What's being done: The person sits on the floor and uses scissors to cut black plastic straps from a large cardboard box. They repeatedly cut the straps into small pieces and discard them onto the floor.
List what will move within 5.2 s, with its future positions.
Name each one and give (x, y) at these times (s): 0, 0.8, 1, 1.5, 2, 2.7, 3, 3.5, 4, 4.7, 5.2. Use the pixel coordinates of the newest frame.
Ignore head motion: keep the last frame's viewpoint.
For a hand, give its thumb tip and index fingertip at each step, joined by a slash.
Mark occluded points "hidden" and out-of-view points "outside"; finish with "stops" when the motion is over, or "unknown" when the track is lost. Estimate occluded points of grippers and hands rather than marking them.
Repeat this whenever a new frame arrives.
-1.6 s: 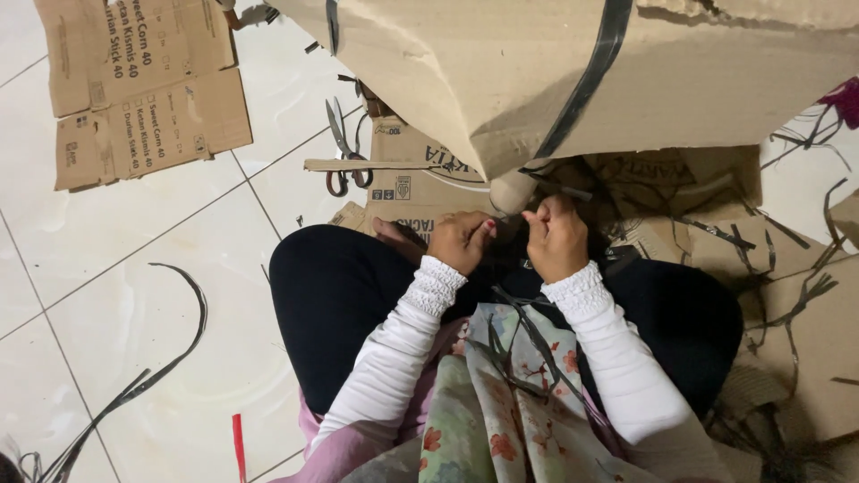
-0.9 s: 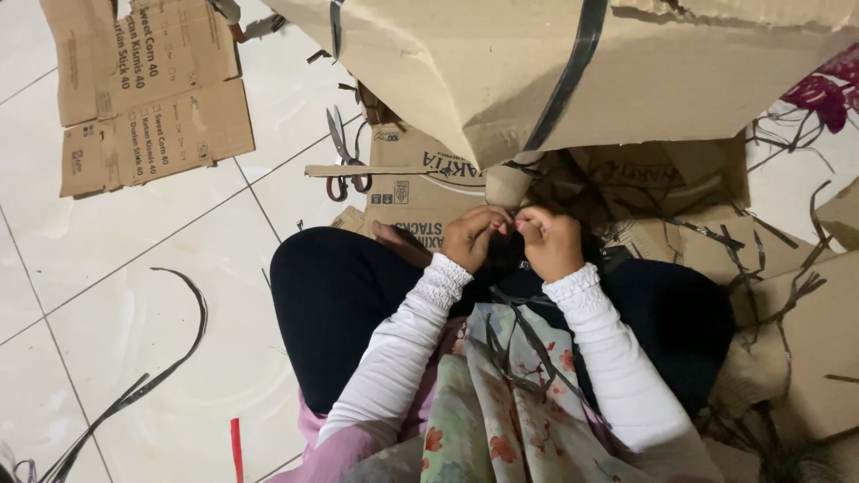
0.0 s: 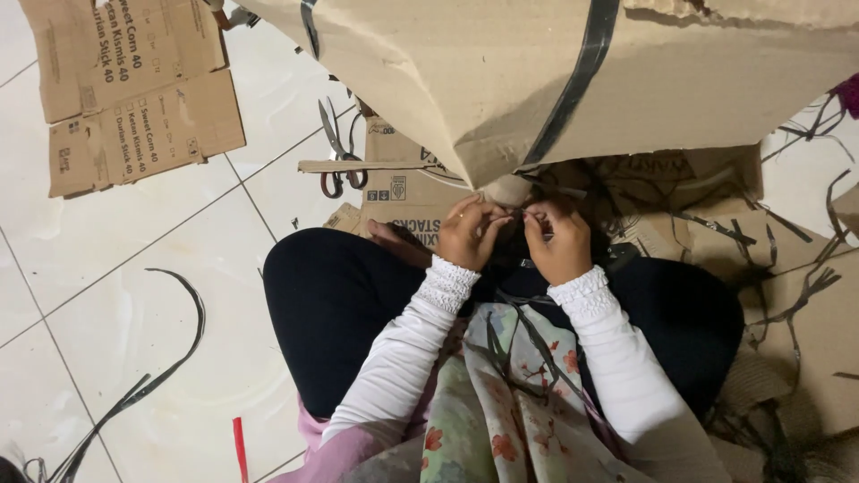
tangled bunch of black straps: hidden hidden hidden hidden hidden hidden hidden hidden (550, 233) (550, 233) (590, 232)
left hand: (508, 217)/(501, 212) (508, 217)/(493, 204) (504, 223)/(485, 200) (503, 227)/(483, 210) (505, 224)/(483, 208) (505, 225)/(479, 212) (509, 231)/(493, 224) (497, 228)/(487, 218) (528, 268)/(535, 246) (532, 262)/(543, 246) (574, 257)/(573, 229)
right hand: (526, 215)/(529, 211) (517, 208)/(526, 206) (513, 212)/(510, 208) (519, 213)/(513, 212) (520, 214)/(512, 215) (515, 223)/(510, 220) (514, 222)/(512, 218) (540, 198)/(548, 197) (592, 224)/(591, 212) (576, 210)/(582, 202) (607, 213)/(616, 201)

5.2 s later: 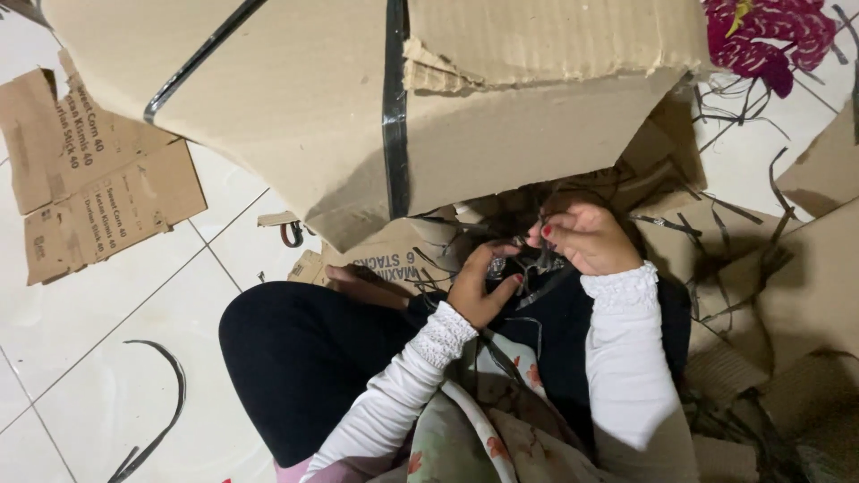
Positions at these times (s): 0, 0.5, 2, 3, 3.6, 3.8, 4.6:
tangled bunch of black straps: (537, 248) (521, 255) (484, 270) (516, 350) (519, 311) (528, 301) (542, 287)
left hand: (519, 276)/(514, 250) (478, 255)/(485, 251) (521, 288)/(520, 293) (461, 343)/(473, 334) (454, 289)/(452, 266) (479, 285)/(479, 267) (466, 237)/(483, 238)
right hand: (543, 231)/(549, 218) (546, 237)/(540, 198) (515, 248)/(515, 241) (534, 239)/(539, 216) (591, 241)/(578, 232) (607, 239)/(596, 232) (587, 259)/(585, 234)

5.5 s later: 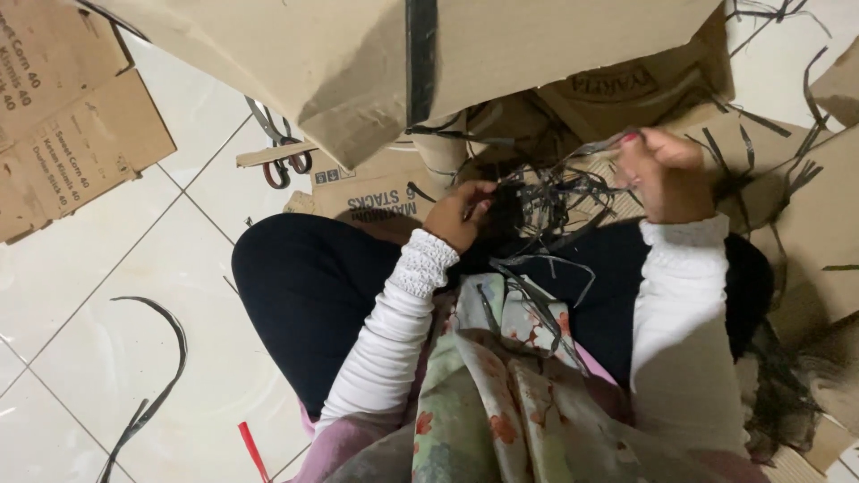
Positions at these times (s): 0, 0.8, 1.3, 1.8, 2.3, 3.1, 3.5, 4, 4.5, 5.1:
scissors with dark handles: (279, 148) (279, 148) (279, 148) (279, 148) (279, 148) (279, 148) (279, 148) (272, 143) (354, 164) (438, 231)
black plastic strap: (557, 164) (521, 203) (537, 168) (496, 233) (502, 214) (440, 232) (309, 239) (241, 232) (237, 234) (228, 228)
tangled bunch of black straps: (553, 204) (510, 207) stops
left hand: (489, 203)/(493, 188) (506, 202)/(514, 200) (455, 191)/(467, 208) (489, 300)/(493, 209) (481, 229)/(478, 241) (413, 239)/(420, 241) (263, 272)/(277, 259) (239, 265)/(255, 255) (241, 270)/(259, 258) (259, 240)/(265, 241)
right hand: (628, 142)/(620, 159) (529, 202)/(526, 206) (710, 114)/(693, 122) (497, 246)/(492, 243) (542, 181)/(540, 170) (468, 223)/(459, 222) (342, 196)/(330, 188) (317, 184)/(325, 174) (381, 192)/(397, 166) (465, 264)/(459, 239)

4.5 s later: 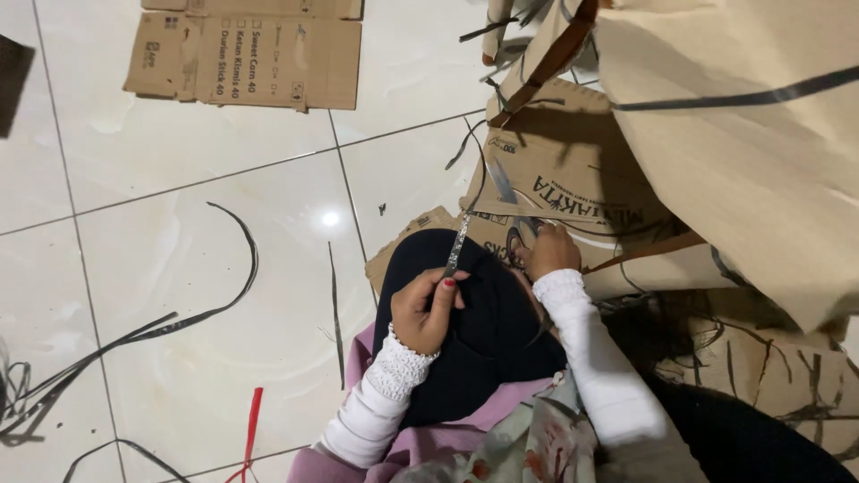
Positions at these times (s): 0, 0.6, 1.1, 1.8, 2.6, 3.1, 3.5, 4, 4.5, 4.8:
scissors with dark handles: (515, 215) (586, 322) (629, 371) (587, 331) (576, 340) (594, 344) stops
black plastic strap: (459, 244) (466, 238) (511, 242) (506, 247) (501, 260) (483, 298) (485, 303) stops
left hand: (445, 278)/(464, 275) (486, 264)/(487, 266) (510, 244)/(503, 246) (493, 239)/(492, 232) (555, 262)/(554, 267) (565, 278)/(550, 276) (566, 278)/(551, 277) (570, 281)/(556, 279) stops
right hand: (519, 249)/(543, 234) (583, 360)/(582, 333) (619, 406)/(598, 396) (581, 352)/(538, 350) (563, 371)/(534, 368) (607, 373)/(553, 381) (603, 366)/(564, 386) (592, 364)/(583, 395) (586, 374)/(568, 392) (581, 368)/(577, 400)

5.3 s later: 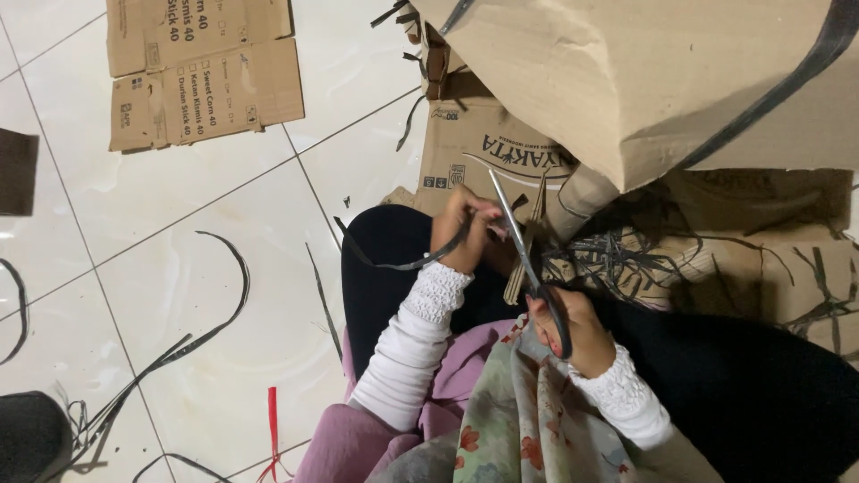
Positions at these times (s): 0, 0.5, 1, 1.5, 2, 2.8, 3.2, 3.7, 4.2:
scissors with dark handles: (526, 262) (556, 246) (527, 237) (536, 226) (572, 237) (557, 224) (548, 231) (543, 263) (534, 272)
black plastic strap: (429, 258) (442, 224) (504, 232) (522, 242) (487, 194) (497, 195) (501, 214) (454, 184) (459, 186)
left hand: (491, 202)/(481, 204) (503, 208)/(504, 217) (526, 226)/(529, 200) (528, 245)/(529, 231) (439, 185)/(437, 179) (501, 209)/(489, 192) (532, 245)/(517, 233) (460, 186)/(458, 182) (456, 188)/(455, 183)
right hand: (534, 300)/(539, 325) (526, 262)/(544, 253) (520, 254)/(540, 267) (535, 262)/(548, 268) (550, 254)/(564, 256) (556, 257)/(568, 263) (563, 263)/(572, 257) (534, 326)/(541, 307) (568, 290)/(507, 321)

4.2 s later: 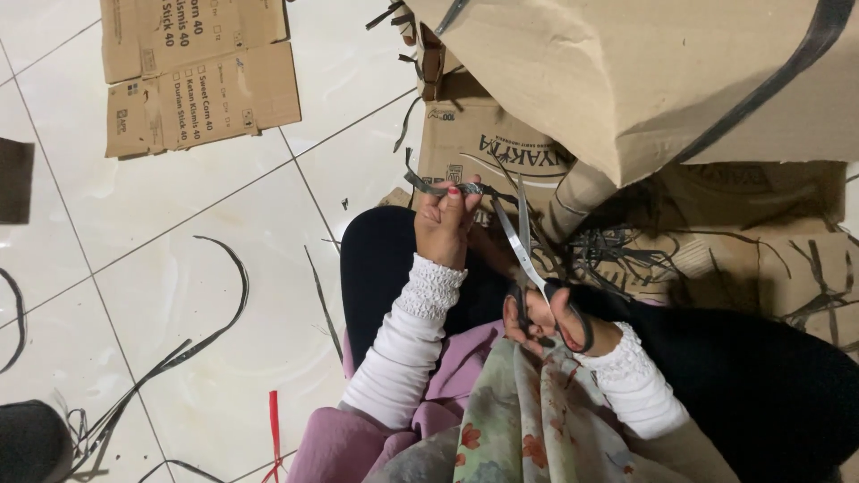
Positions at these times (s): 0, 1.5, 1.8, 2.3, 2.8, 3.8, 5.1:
scissors with dark handles: (533, 272) (521, 259) (523, 262) (559, 246) (549, 256) (585, 256) (540, 245)
black plastic strap: (456, 188) (457, 210) (461, 210) (482, 207) (511, 216) (458, 177) (471, 198)
left hand: (453, 190)/(452, 185) (488, 206)/(495, 213) (480, 202)/(484, 209) (507, 213)/(513, 222) (495, 212)/(500, 183) (408, 189)/(415, 178) (406, 191)/(446, 166)
right hand: (567, 289)/(507, 321) (545, 293)/(502, 312) (539, 289)/(514, 311) (539, 254)/(552, 263) (535, 262)/(549, 271) (567, 311)/(574, 307) (544, 288)/(518, 289)

